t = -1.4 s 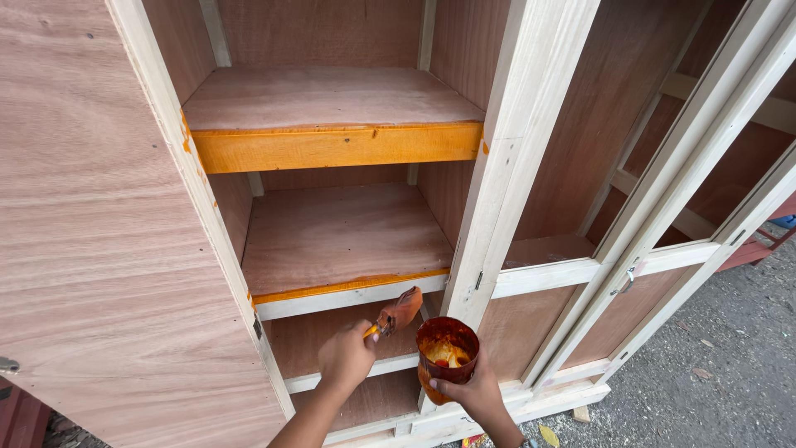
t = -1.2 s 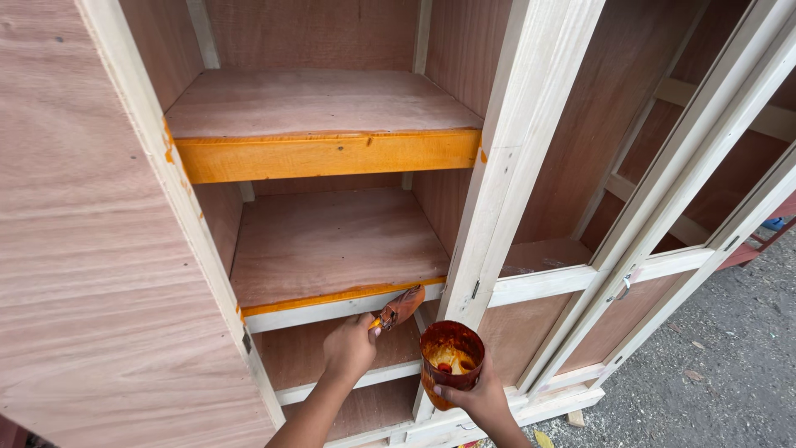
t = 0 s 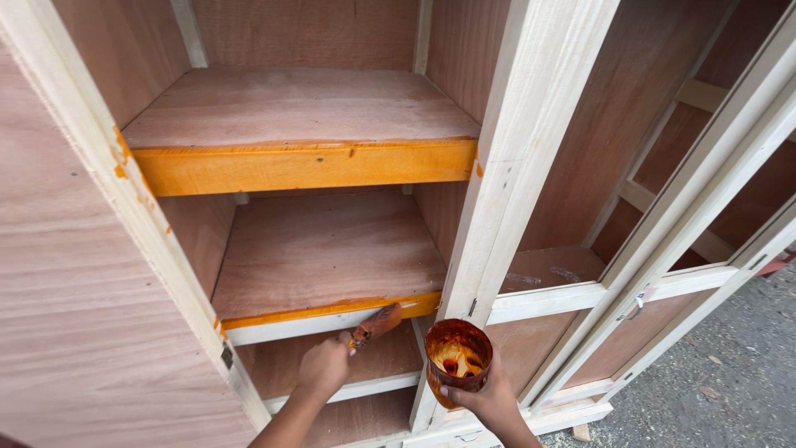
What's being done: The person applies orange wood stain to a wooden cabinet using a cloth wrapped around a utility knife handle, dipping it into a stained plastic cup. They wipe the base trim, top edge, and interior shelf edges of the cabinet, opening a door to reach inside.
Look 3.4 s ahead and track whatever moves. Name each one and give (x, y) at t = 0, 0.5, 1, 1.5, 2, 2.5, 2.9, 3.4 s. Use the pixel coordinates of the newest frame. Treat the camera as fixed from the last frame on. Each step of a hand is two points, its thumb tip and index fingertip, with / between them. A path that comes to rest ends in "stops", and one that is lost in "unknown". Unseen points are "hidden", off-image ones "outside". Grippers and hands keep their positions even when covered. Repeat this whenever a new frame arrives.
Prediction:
stain-soaked cloth on a utility knife handle: (376, 326) (414, 319) (366, 321) (267, 348) (299, 333) (301, 330) (231, 344) (226, 341)
orange-stained plastic cup: (456, 360) (452, 376) (434, 370) (418, 367) (434, 352) (437, 339) (409, 347) (417, 343)
left hand: (350, 349)/(344, 345) (394, 345)/(393, 345) (348, 351)/(341, 350) (268, 385)/(259, 384) (333, 358)/(328, 353) (341, 345)/(328, 345) (267, 356)/(254, 357) (259, 356)/(244, 357)
right hand: (444, 388)/(471, 344) (440, 407)/(466, 354) (421, 400)/(446, 343) (409, 401)/(425, 343) (426, 381)/(438, 325) (430, 369)/(443, 314) (402, 377)/(414, 322) (412, 375)/(420, 320)

